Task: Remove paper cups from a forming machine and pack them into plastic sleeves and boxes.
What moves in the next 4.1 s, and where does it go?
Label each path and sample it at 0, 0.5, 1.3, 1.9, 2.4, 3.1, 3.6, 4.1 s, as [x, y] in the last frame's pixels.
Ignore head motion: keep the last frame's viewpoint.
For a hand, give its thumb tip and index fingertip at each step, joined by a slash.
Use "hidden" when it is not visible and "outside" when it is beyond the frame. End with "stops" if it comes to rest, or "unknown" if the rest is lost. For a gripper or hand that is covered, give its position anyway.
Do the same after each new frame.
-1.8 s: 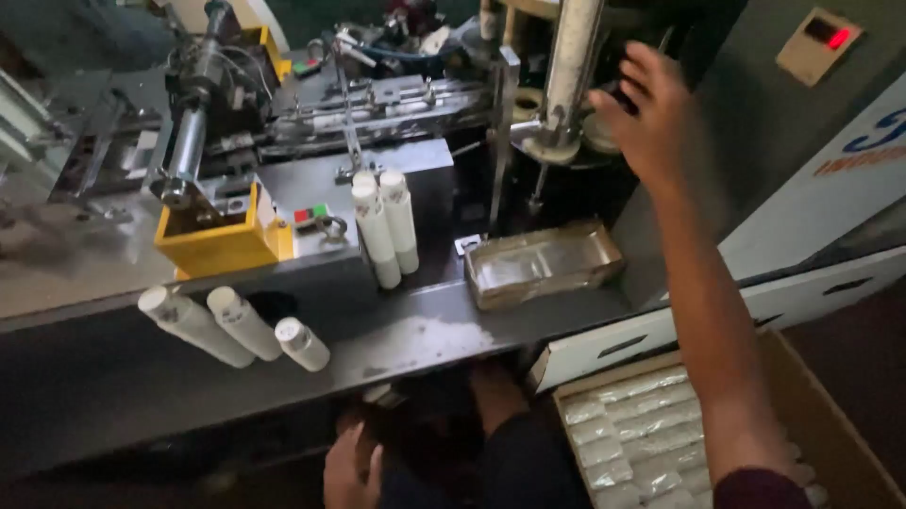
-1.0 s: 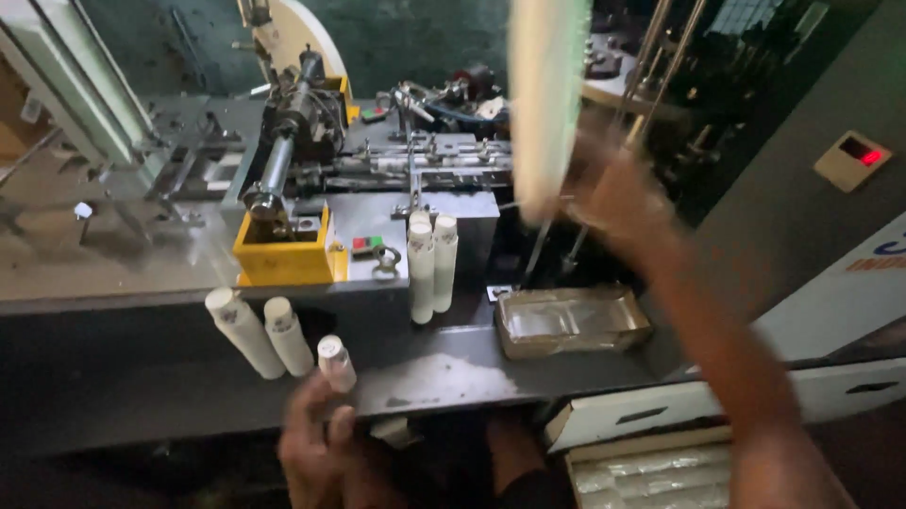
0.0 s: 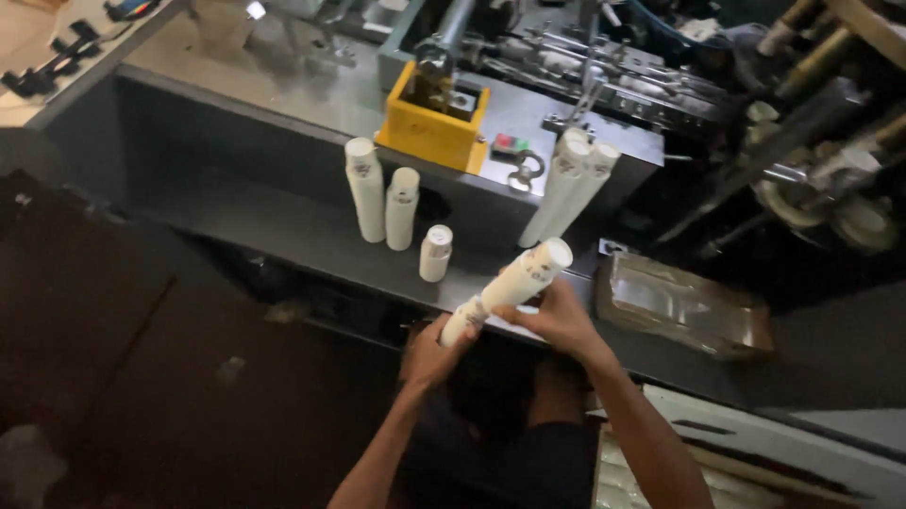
long paper cup stack: [503, 293] [461, 315] [487, 295] [495, 271] stops
tall paper cup stack: [365, 189] [365, 189] [365, 189] [365, 189] [365, 189] [471, 289] [496, 323] [504, 320]
left hand: [481, 334]/[468, 322] [486, 334]/[464, 313] [501, 328]/[476, 295] [494, 338]/[480, 305] [442, 278]/[421, 247] [450, 343]/[452, 302] [507, 340]/[492, 327] [519, 338]/[500, 324]
right hand: [497, 314]/[501, 279] [482, 286]/[490, 252] [487, 329]/[494, 298] [500, 292]/[501, 258] [519, 297]/[535, 278] [522, 349]/[532, 280] [536, 289]/[554, 265] [544, 319]/[554, 287]

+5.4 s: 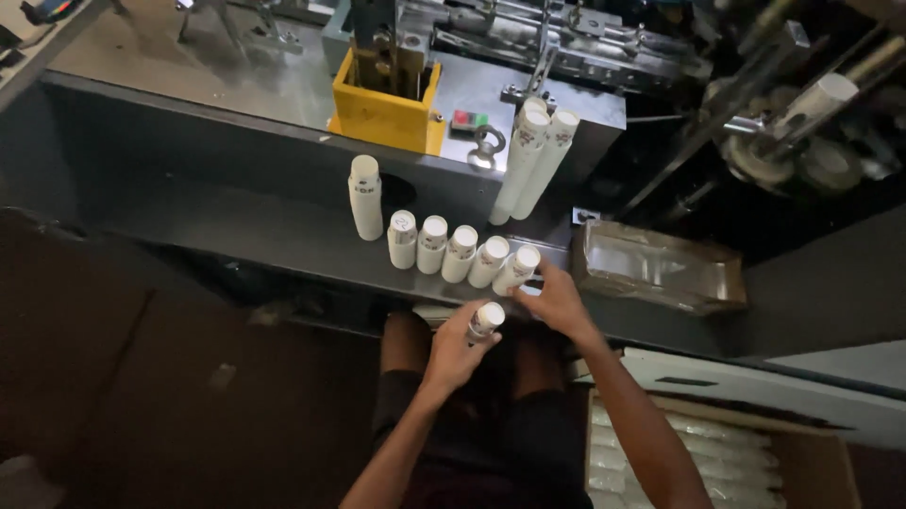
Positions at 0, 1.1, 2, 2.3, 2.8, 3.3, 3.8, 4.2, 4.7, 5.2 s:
tall paper cup stack: [515, 270] [500, 279] stops
medium paper cup stack: [365, 198] [349, 183] [533, 313] [516, 336] [528, 336] [564, 300] [549, 300] stops
printed paper cup stack: [546, 163] [546, 163] [546, 163] [546, 163] [546, 163] [546, 163] [546, 163] [546, 163] [546, 144] [595, 272]
left hand: [499, 336]/[486, 301] [368, 214]/[320, 186] [515, 347]/[495, 314] [528, 355]/[514, 321] [544, 358]/[531, 320] [531, 349]/[510, 299] [501, 334]/[491, 314] [514, 352]/[506, 325] [485, 387]/[476, 357] [512, 374]/[506, 351]
right hand: [507, 292]/[521, 259] [505, 293]/[523, 262] [529, 318]/[540, 289] [521, 298]/[527, 269] [538, 287]/[546, 260] [537, 332]/[542, 302] [533, 295]/[557, 250] [531, 286]/[539, 232] [528, 153]/[551, 120] [570, 288]/[590, 251]

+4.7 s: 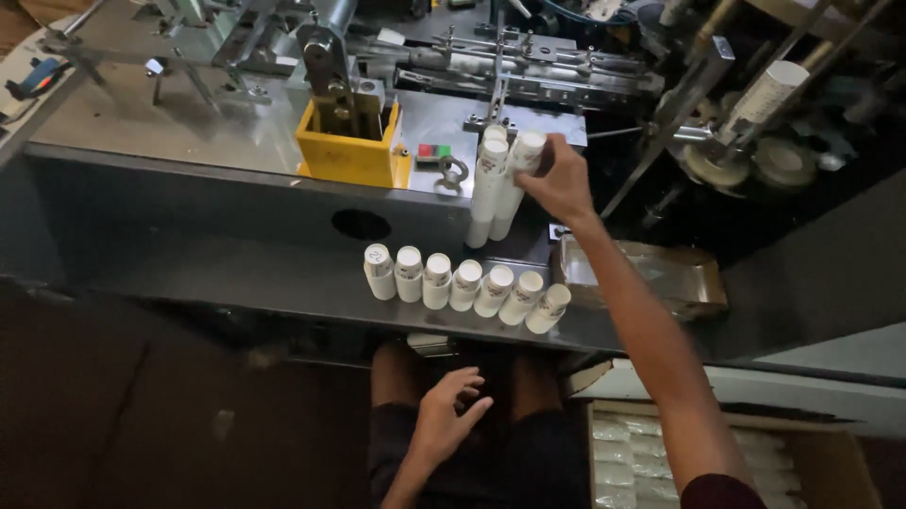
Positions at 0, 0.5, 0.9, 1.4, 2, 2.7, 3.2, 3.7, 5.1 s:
printed paper cup stack: [524, 163] [573, 277] [562, 292] [574, 261] [498, 177] [482, 186] [519, 153] [534, 145] [571, 305]
left hand: [488, 403]/[478, 373] [514, 389]/[506, 366] [558, 369]/[551, 346] [550, 374]/[541, 349] [513, 393]/[505, 369] [495, 396]/[487, 372] [495, 399]/[488, 375] [502, 394]/[494, 370] [566, 375]/[553, 340]
right hand: [516, 174]/[535, 142] [564, 299]/[580, 263] [550, 317]/[565, 280] [559, 281]/[578, 246] [493, 197]/[509, 164] [474, 215]/[491, 180] [496, 184]/[507, 155] [515, 187]/[537, 149] [559, 330]/[573, 294]

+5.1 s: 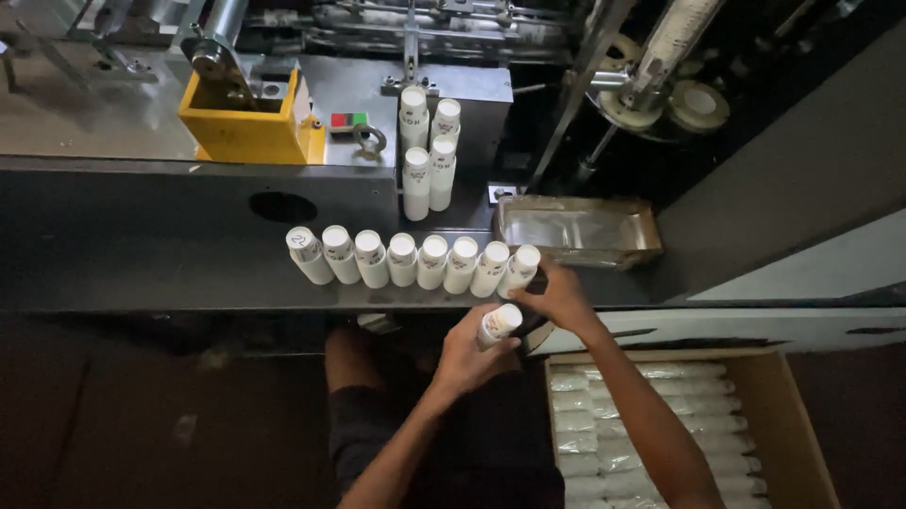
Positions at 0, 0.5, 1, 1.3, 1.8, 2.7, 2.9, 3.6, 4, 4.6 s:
white paper cup stack: [679, 31] [679, 31] [622, 80] [590, 108] [512, 322] [545, 266] stops
left hand: [517, 343]/[502, 309] [512, 343]/[492, 303] [429, 360]/[415, 324] [423, 314]/[401, 268] [462, 346]/[472, 302] [529, 345]/[520, 313] [544, 342]/[538, 313] [552, 342]/[543, 318] [494, 348]/[486, 317] [400, 393]/[390, 372]
right hand: [510, 298]/[523, 259] [672, 151]/[677, 137] outside [550, 175]/[580, 81] [516, 351]/[528, 305] [530, 293]/[545, 259] [531, 291]/[549, 257] [544, 288]/[567, 252] [530, 222]/[545, 185] [447, 174]/[463, 129]

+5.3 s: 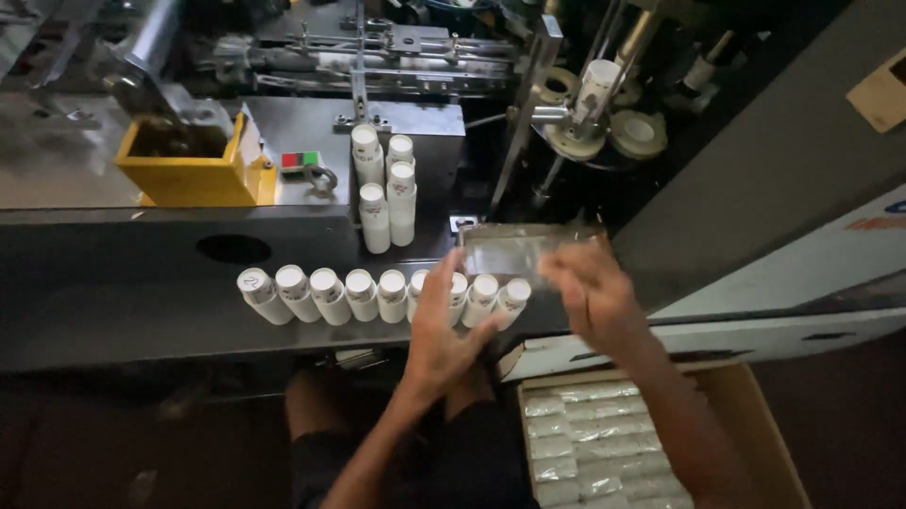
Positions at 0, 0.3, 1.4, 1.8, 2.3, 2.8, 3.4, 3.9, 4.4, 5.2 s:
printed paper cup stack: [480, 301] [480, 301] [480, 301] [480, 301] [480, 301] [480, 301] [480, 301] [480, 301] [480, 301] [496, 312]
white paper cup stack: [510, 303] [510, 303] [515, 307] [519, 317] [530, 398] hidden hidden hidden hidden hidden
clear plastic sleeve: [510, 257] [516, 318] [523, 332] [532, 315] [532, 394] hidden hidden hidden hidden hidden
clear plastic sleeve: hidden hidden hidden hidden hidden hidden [537, 236] [511, 328] [479, 380] [503, 298]
left hand: [500, 311]/[472, 265] [483, 316]/[482, 322] [500, 304]/[501, 302] [497, 327]/[491, 322] [515, 343]/[515, 341] [492, 354]/[490, 341] [483, 334]/[479, 311] [488, 343]/[478, 356] [485, 344]/[478, 349] [477, 312]/[471, 312]
right hand: [564, 272]/[548, 266] [540, 320]/[548, 295] [544, 285]/[532, 286] [529, 330]/[523, 317] [533, 329]/[508, 340] [585, 389]/[574, 378] [568, 237]/[555, 236] [488, 367]/[490, 331] [476, 400]/[468, 393] [511, 310]/[505, 290]

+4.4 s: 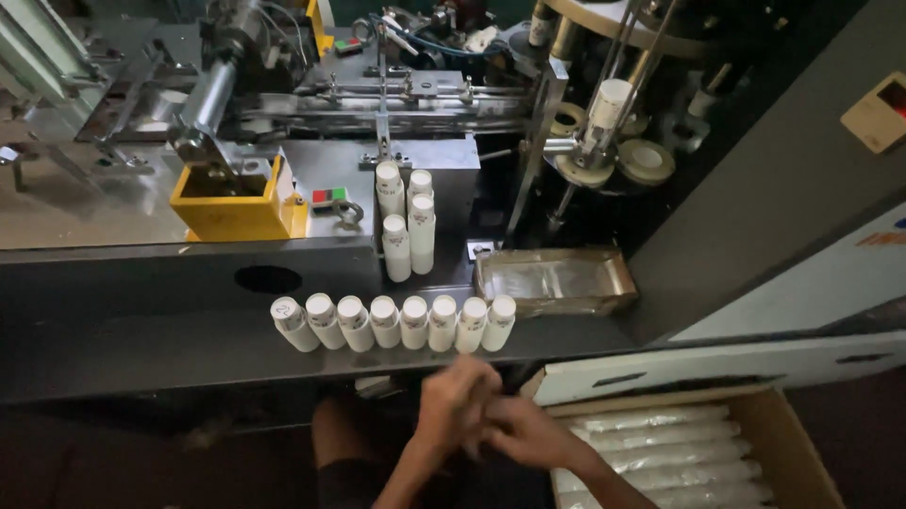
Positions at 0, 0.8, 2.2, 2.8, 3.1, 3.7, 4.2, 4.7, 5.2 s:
medium paper cup stack: [470, 325] [470, 325] [470, 325] [470, 325] [470, 325] [470, 325] [468, 342] [487, 379] [510, 442]
clear plastic sleeve: [488, 413] [510, 333] hidden hidden hidden hidden hidden hidden hidden
clear plastic sleeve: hidden hidden [525, 282] [498, 347] [484, 393] [487, 445] [470, 332] [494, 371] [520, 436]
left hand: [495, 374]/[487, 380] [485, 345]/[479, 346] [512, 407]/[509, 393] [483, 351]/[471, 346] [483, 379]/[479, 399] [480, 413]/[467, 423] [452, 339]/[446, 337] [446, 358]/[467, 363] [504, 407]/[498, 394]
right hand: [486, 435]/[477, 427] [518, 345]/[511, 325] [531, 281]/[525, 283] [530, 357]/[517, 342] [499, 394]/[496, 374] [498, 410]/[503, 421] [482, 320]/[482, 333] [492, 366]/[484, 359] [493, 426]/[494, 386]

